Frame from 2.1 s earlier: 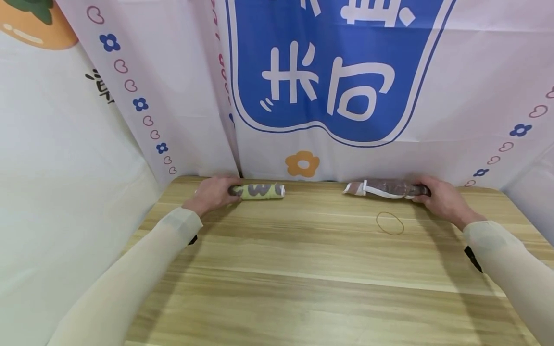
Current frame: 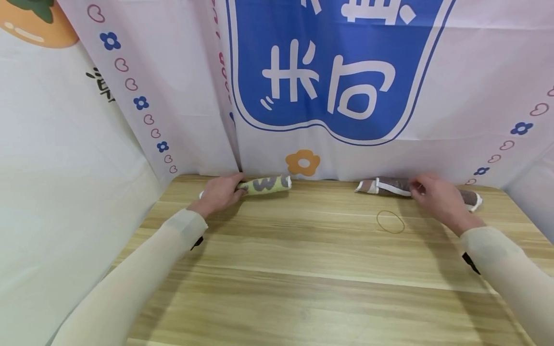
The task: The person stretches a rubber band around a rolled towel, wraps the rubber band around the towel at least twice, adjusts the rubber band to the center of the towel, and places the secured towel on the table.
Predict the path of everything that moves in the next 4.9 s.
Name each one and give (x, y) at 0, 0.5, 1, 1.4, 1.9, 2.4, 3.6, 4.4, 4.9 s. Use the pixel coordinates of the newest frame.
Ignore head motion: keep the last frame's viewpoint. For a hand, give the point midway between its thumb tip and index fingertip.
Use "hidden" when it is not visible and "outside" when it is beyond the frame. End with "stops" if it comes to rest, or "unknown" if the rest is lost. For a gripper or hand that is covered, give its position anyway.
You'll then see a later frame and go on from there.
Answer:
yellow and gray rolled towel: (246, 188) (256, 184) (260, 185) (262, 190) (266, 190) (274, 196) (279, 206) (281, 208) (282, 214)
rubber band: (390, 222) (390, 222) (389, 221) (388, 220) (377, 208) (360, 198) (342, 203) (339, 208) (338, 210)
left hand: (240, 188) (252, 184) (254, 184) (256, 190) (261, 190) (270, 199) (284, 206) (295, 208) (297, 212)
right hand: (403, 188) (385, 207) (393, 216) (386, 215) (369, 203) (358, 196) (337, 198) (333, 200) (330, 199)

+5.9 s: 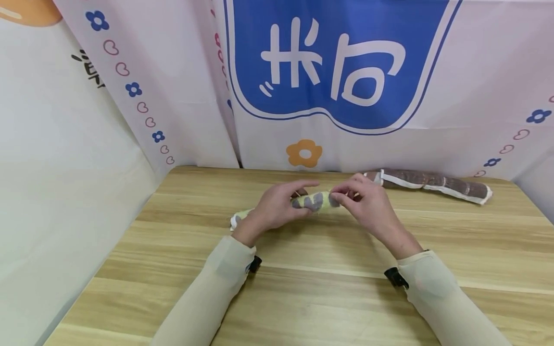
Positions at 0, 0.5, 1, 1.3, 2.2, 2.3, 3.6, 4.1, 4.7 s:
yellow and gray rolled towel: (286, 208) (285, 208) (283, 209) (283, 209) (284, 203) (285, 203) (288, 195) stops
rubber band: (332, 203) (326, 203) (327, 203) (326, 201) (327, 194) (328, 193) (320, 187) (319, 185) (313, 186)
left hand: (308, 198) (312, 200) (312, 201) (310, 202) (303, 193) (302, 190) (301, 176) (299, 172) (294, 174)
right hand: (325, 196) (321, 199) (321, 199) (321, 199) (327, 195) (328, 194) (319, 202) (317, 201) (312, 201)

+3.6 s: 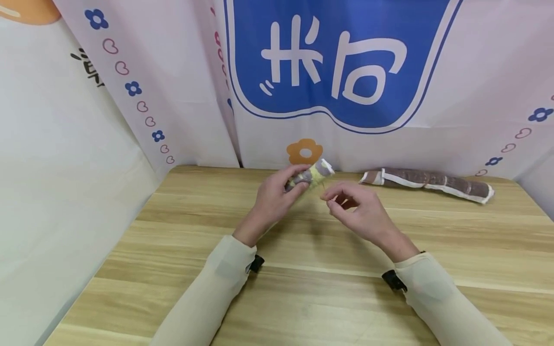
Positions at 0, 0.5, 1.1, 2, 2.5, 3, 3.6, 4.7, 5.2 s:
right hand: (320, 201) (318, 200) (313, 201) (317, 202) (310, 208) (310, 215) (305, 217) (319, 183) (313, 186)

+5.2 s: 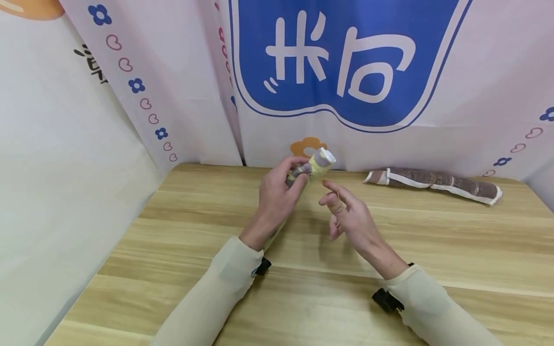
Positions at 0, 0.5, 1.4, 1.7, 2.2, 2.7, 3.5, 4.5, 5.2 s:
yellow and gray rolled towel: (292, 196) (297, 197) (294, 200) (294, 202) (292, 204) (289, 203) (293, 207) (299, 208) (301, 205)
rubber band: (322, 184) (329, 188) (333, 188) (335, 189) (335, 192) (334, 198) (332, 206) (334, 201) (332, 193)
left hand: (299, 168) (311, 176) (315, 186) (319, 193) (318, 197) (316, 203) (319, 203) (319, 192) (316, 180)
right hand: (317, 185) (320, 189) (331, 180) (324, 184) (321, 189) (320, 197) (320, 209) (319, 201) (319, 204)

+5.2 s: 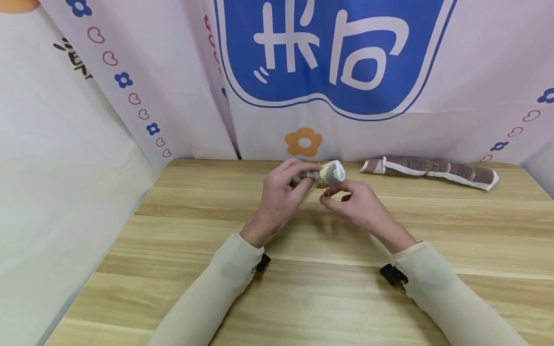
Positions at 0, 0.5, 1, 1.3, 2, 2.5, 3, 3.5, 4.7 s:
rubber band: (326, 185) (321, 181) (323, 180) (314, 180) (308, 179) (314, 186) (311, 186) (312, 184) (320, 169)
left hand: (310, 172) (305, 168) (305, 168) (298, 164) (291, 160) (306, 168) (302, 166) (301, 166) (295, 162)
right hand: (314, 197) (315, 195) (311, 193) (304, 199) (310, 200) (306, 206) (300, 215) (302, 208) (328, 168)

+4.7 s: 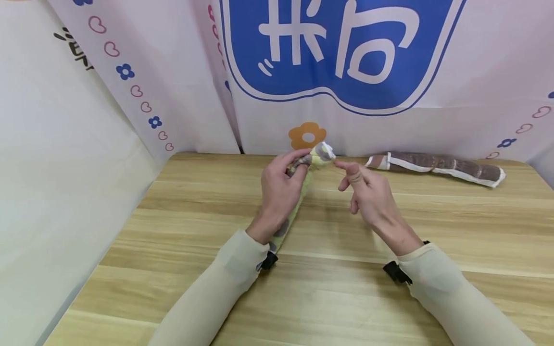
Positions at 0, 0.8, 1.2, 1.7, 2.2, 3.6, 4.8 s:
rubber band: (325, 164) (331, 167) (332, 169) (332, 172) (333, 177) (334, 194) (331, 185)
left hand: (300, 158) (316, 162) (317, 166) (317, 172) (317, 179) (321, 190) (321, 181)
right hand: (334, 164) (327, 172) (327, 171) (329, 171) (327, 172) (322, 196) (322, 190)

